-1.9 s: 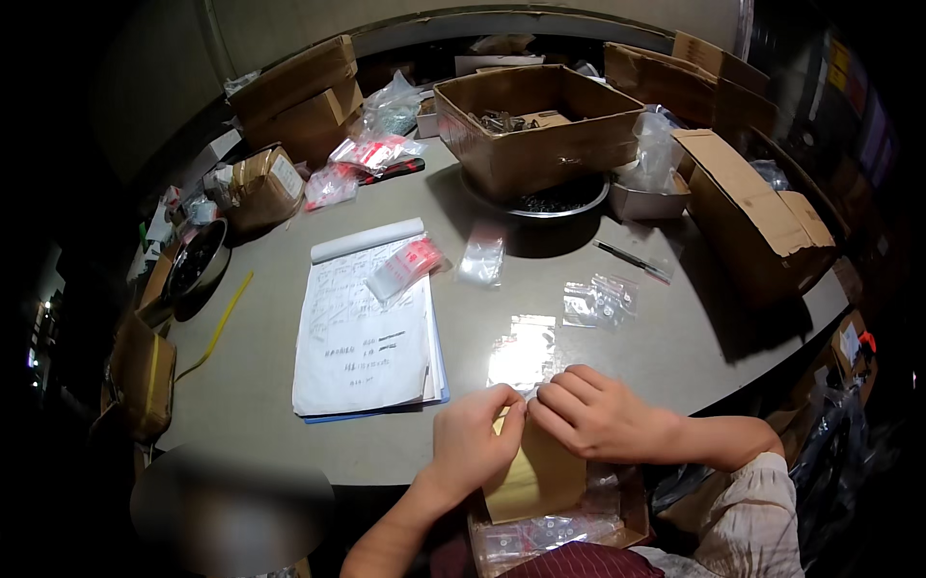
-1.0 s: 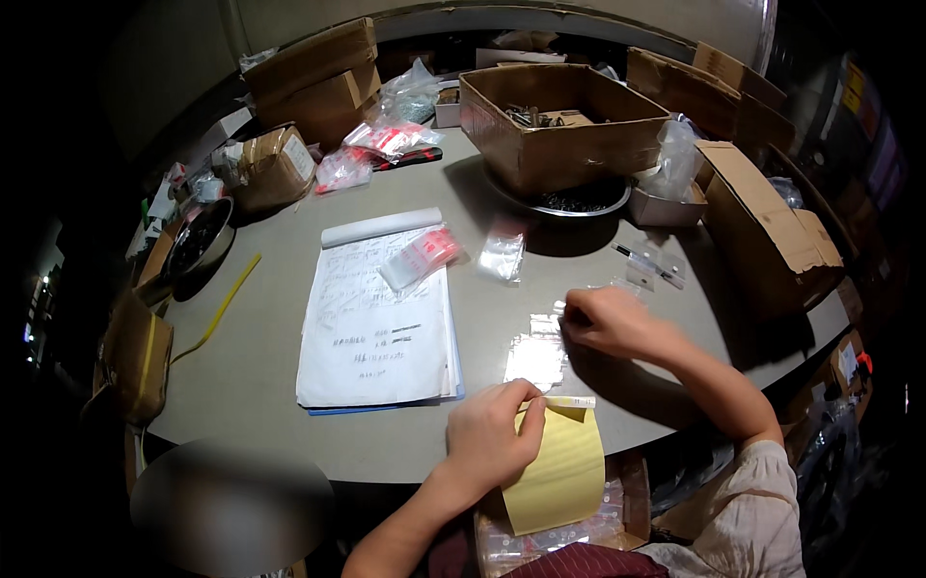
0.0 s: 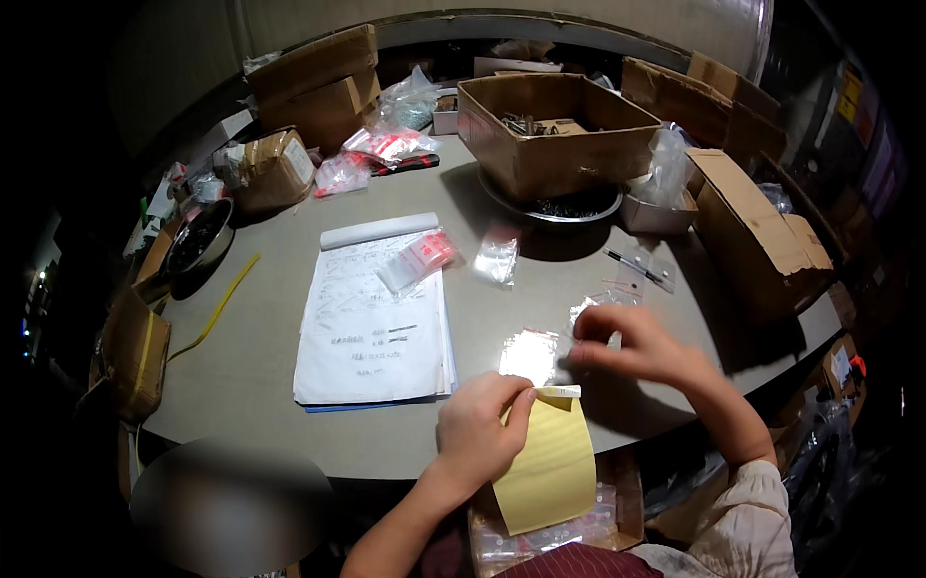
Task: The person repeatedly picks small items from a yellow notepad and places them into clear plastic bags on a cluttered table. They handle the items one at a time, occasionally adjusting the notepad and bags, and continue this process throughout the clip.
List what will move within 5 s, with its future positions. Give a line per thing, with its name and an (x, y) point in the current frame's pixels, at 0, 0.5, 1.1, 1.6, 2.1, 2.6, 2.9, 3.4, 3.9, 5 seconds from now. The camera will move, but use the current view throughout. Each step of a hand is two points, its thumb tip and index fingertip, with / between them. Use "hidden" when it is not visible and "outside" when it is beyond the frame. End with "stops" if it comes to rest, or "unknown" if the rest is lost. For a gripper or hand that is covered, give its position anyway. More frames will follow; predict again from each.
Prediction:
yellow sticker sheet: (547, 460) (556, 468) (558, 475) (553, 464) (555, 464) (558, 474) (561, 467) (562, 465) (556, 470) (456, 536)
bunch of stickered clear bags: (596, 308) (596, 308) (596, 308) (596, 308) (596, 308) (596, 308) (596, 308) (596, 308) (641, 320) (591, 514)
left hand: (529, 393)/(525, 390) (534, 406)/(533, 401) (530, 405)/(524, 406) (532, 405)/(524, 411) (532, 403)/(528, 406) (547, 412)/(549, 401) (537, 403)/(543, 378) (538, 406)/(542, 387) (532, 407)/(532, 395) (396, 424)/(406, 418)
right hand: (579, 363)/(582, 340) (563, 404)/(557, 388) (568, 431)/(548, 415) (560, 347)/(570, 332) (555, 345)/(555, 330) (614, 318)/(617, 286) (632, 280)/(633, 263) (679, 290)/(662, 270) (651, 350)/(648, 340) (589, 533)/(539, 495)

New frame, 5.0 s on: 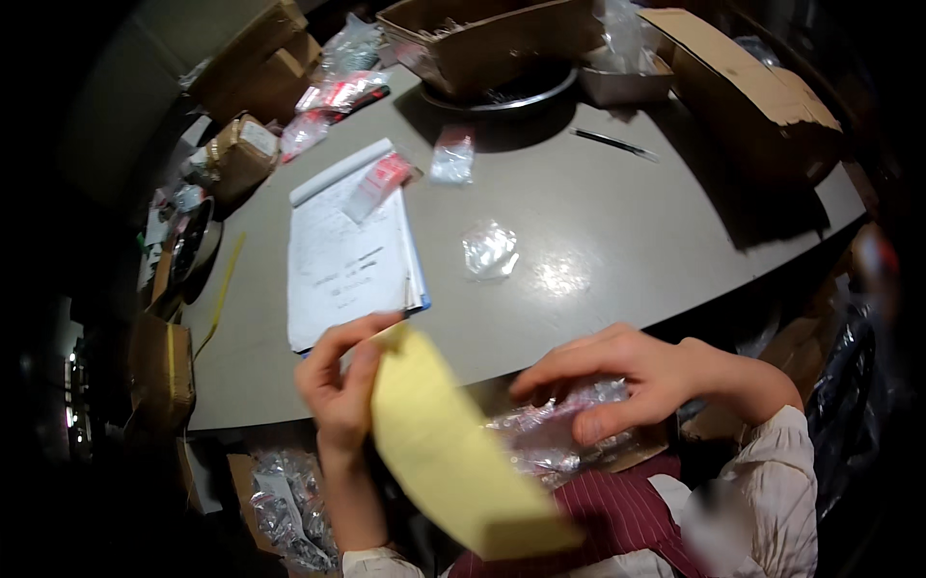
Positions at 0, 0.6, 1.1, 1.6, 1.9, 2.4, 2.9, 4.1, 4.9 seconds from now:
yellow sticker sheet: (446, 451) (488, 347) (476, 342) (494, 361) (515, 366) (517, 368) (509, 352) (510, 354) (509, 342)
small pile of clear zip bags: (491, 250) (491, 250) (491, 250) (491, 250) (491, 250) (491, 250) (488, 248) (546, 228) (536, 226)
left hand: (370, 340)/(380, 332) (339, 281)/(428, 312) (456, 373)/(474, 329) (471, 346)/(462, 322) (483, 338)/(488, 319) (487, 328)/(484, 318) (483, 315)/(479, 308) (480, 321)/(477, 309) (473, 319)/(471, 309)
right hand: (576, 445)/(523, 399) (598, 320)/(520, 335) (513, 371)/(455, 295) (534, 323)/(522, 292) (546, 323)/(536, 311) (557, 325)/(528, 296) (508, 242)/(514, 229) (550, 317)/(556, 295) (550, 233)/(550, 202)

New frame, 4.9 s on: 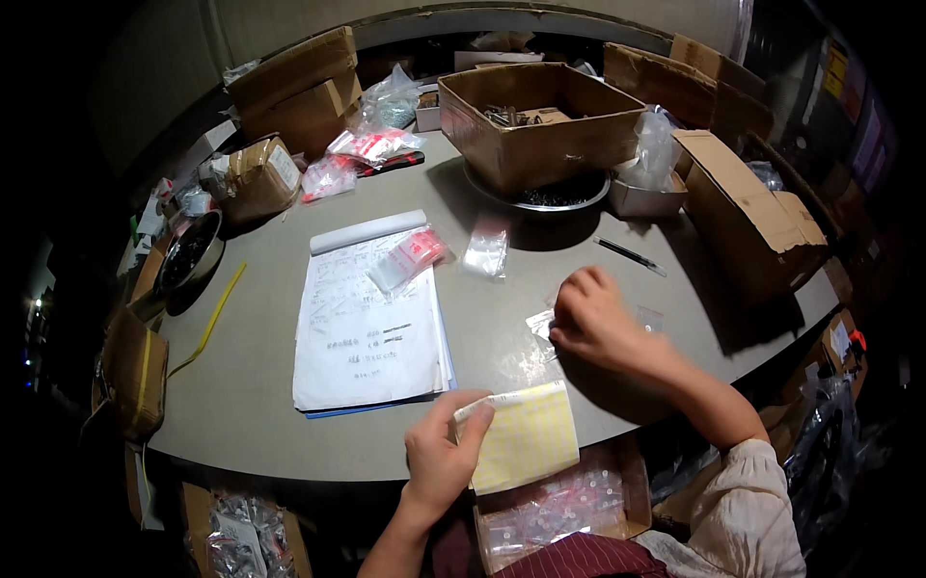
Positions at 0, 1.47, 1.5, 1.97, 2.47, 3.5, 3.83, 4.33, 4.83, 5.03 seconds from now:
yellow sticker sheet: (524, 436) (422, 401) (419, 396) (304, 362) (367, 350) stops
stack of small red-striped zip bags: (488, 246) (488, 246) (488, 246) (486, 246) (486, 242) (545, 340) (549, 293) (553, 289) (552, 292) (539, 291)
small pile of clear zip bags: (546, 328) (583, 374) (574, 348) hidden hidden hidden hidden hidden hidden hidden
left hand: (485, 412)/(482, 402) (345, 383)/(351, 348) (338, 375)/(345, 340) (296, 295)/(309, 296) (456, 272)/(458, 265) (542, 293)/(548, 325) (529, 292)/(533, 318) (543, 302)/(532, 321) (546, 304)/(537, 314) (553, 308)/(543, 318)
right hand: (555, 336)/(559, 306) (556, 393)/(536, 390) (544, 361)/(525, 358) (493, 280)/(503, 274) (533, 291)/(513, 270) (530, 326)/(540, 336) (552, 268)/(566, 276) (566, 298)/(565, 281) (554, 296)/(551, 288) (558, 296)/(549, 280)

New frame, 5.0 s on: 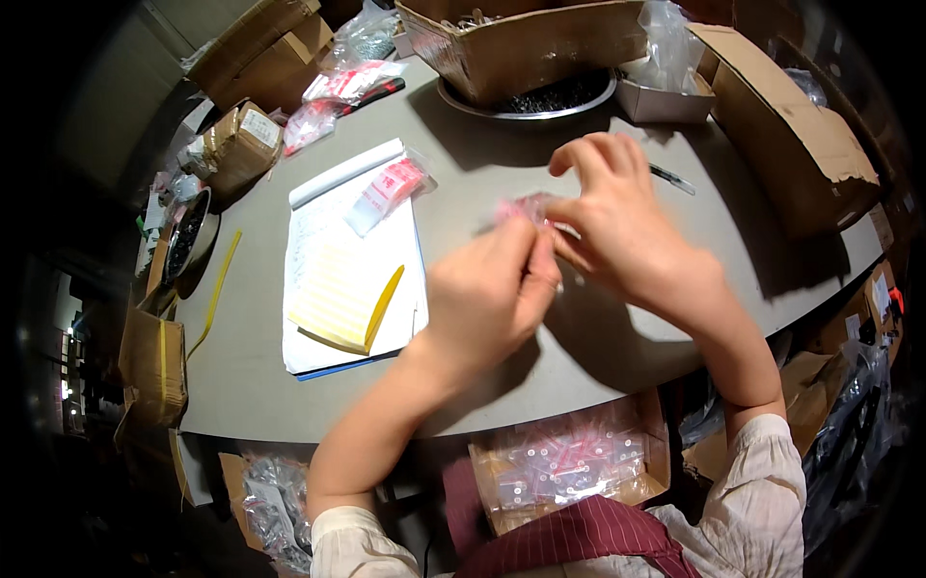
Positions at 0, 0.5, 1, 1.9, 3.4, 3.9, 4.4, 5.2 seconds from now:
stack of small red-striped zip bags: (524, 217) (521, 163) (493, 220) (490, 230) (553, 153) (504, 210) (516, 228) (406, 319)
clear plastic outer wrapper: hidden hidden hidden hidden (476, 164) (282, 209) (188, 499) hidden
left hand: (542, 238)/(530, 251) (469, 186)/(432, 164) (503, 213)/(477, 193) (513, 208)/(495, 191) (440, 204)/(447, 224) (251, 292)/(266, 284) (222, 524)/(218, 513) (221, 387)/(229, 375)
right hand: (555, 221)/(542, 201) (539, 167)/(518, 166) (534, 210)/(520, 209) (534, 206)/(517, 198) (565, 163)/(540, 141) (554, 180)/(538, 185) (564, 180)/(560, 192) (500, 244)/(487, 238)

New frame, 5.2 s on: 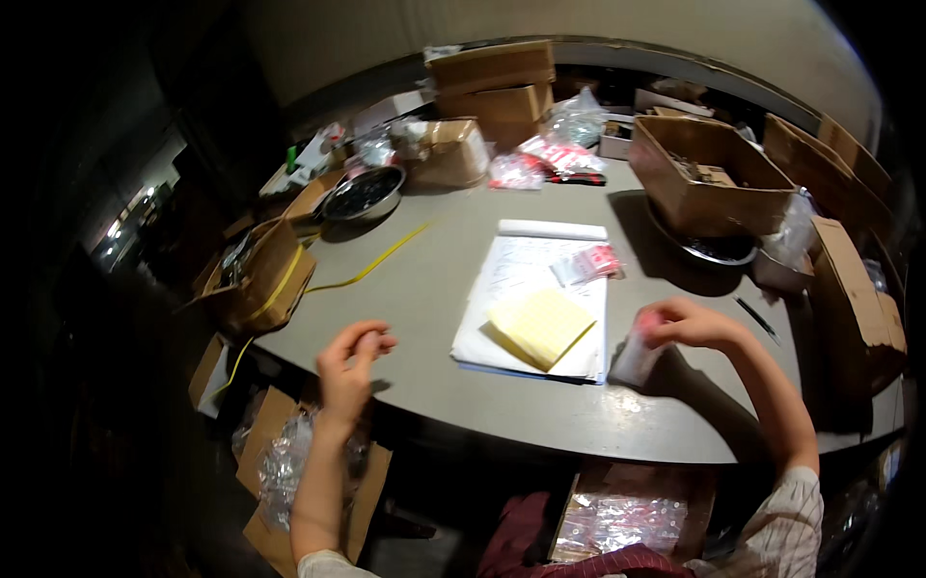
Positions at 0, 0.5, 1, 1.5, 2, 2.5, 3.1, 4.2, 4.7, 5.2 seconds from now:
yellow sticker sheet: (540, 327) (540, 327) (540, 327) (540, 327) (571, 357) (650, 447) (688, 448) (693, 426) (691, 447) (680, 441)
stack of small red-striped zip bags: (639, 348) (652, 345) (664, 341) stops
pack of zip bags with red label: (586, 264) (588, 264) (587, 264) (652, 323) (649, 267) stops
left hand: (374, 333)/(385, 327) (568, 263)/(543, 231) (575, 270)/(563, 232) (636, 317)/(639, 287) (533, 326)/(522, 323) (633, 421)/(632, 400) (668, 415)/(660, 410) (699, 383)/(697, 366) (706, 411)/(711, 395) (690, 399)/(693, 387)
right hand: (656, 336)/(644, 329) (615, 354)/(610, 305) (706, 312)/(697, 293) (707, 327)/(694, 320) (646, 320)/(641, 287) (662, 423)/(653, 402) (694, 422)/(702, 407) (733, 355)/(742, 343) (721, 350)/(723, 334) (754, 428)/(747, 403)

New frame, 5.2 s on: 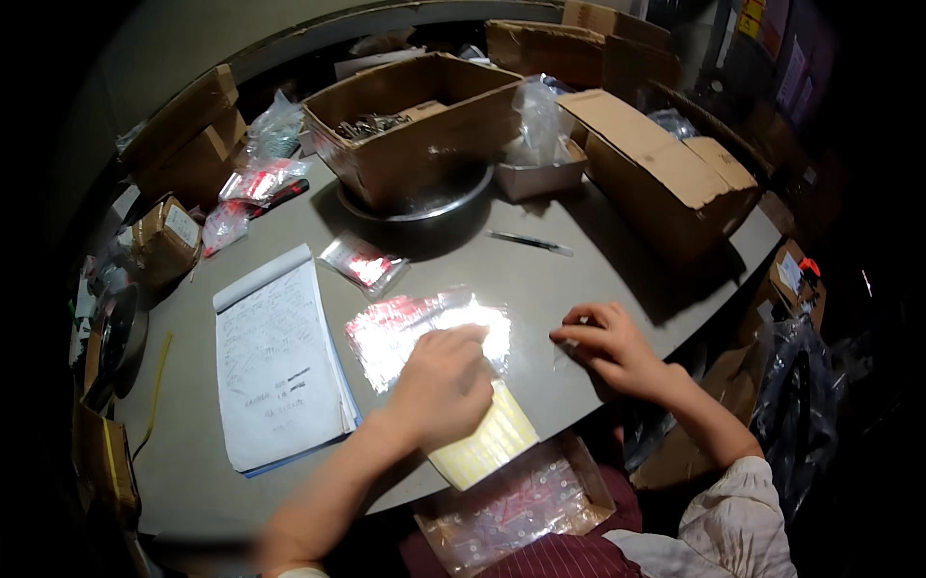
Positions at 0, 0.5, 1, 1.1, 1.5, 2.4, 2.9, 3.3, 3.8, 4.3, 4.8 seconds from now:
yellow sticker sheet: (486, 439) (494, 429) (496, 459) (499, 464) (492, 467) (496, 451) (495, 450) (503, 458) (504, 454) (506, 453) (499, 447)
single clear zip bag: hidden hidden hidden hidden hidden (489, 325) (495, 321) (539, 307) hidden hidden hidden
single clear zip bag: hidden hidden hidden hidden hidden hidden hidden (494, 319) (488, 316) (508, 317) (524, 297)
left hand: (481, 379)/(478, 364) (458, 387)/(454, 377) (467, 407)/(468, 410) (470, 406)/(468, 413) (472, 408)/(466, 415) (466, 407)/(463, 403) (459, 405)/(456, 398) (465, 409)/(463, 413) (463, 407)/(463, 411) (467, 406)/(464, 407) (451, 404)/(453, 404)
right hand: (586, 356)/(560, 339) (563, 446)/(549, 430) (500, 411)/(500, 394) (501, 413)/(502, 396) (511, 419)/(496, 403) (519, 318)/(519, 302) (517, 335)/(517, 317) (486, 408)/(481, 392) (505, 318)/(498, 308) (523, 302)/(529, 289) (529, 306)/(528, 270)

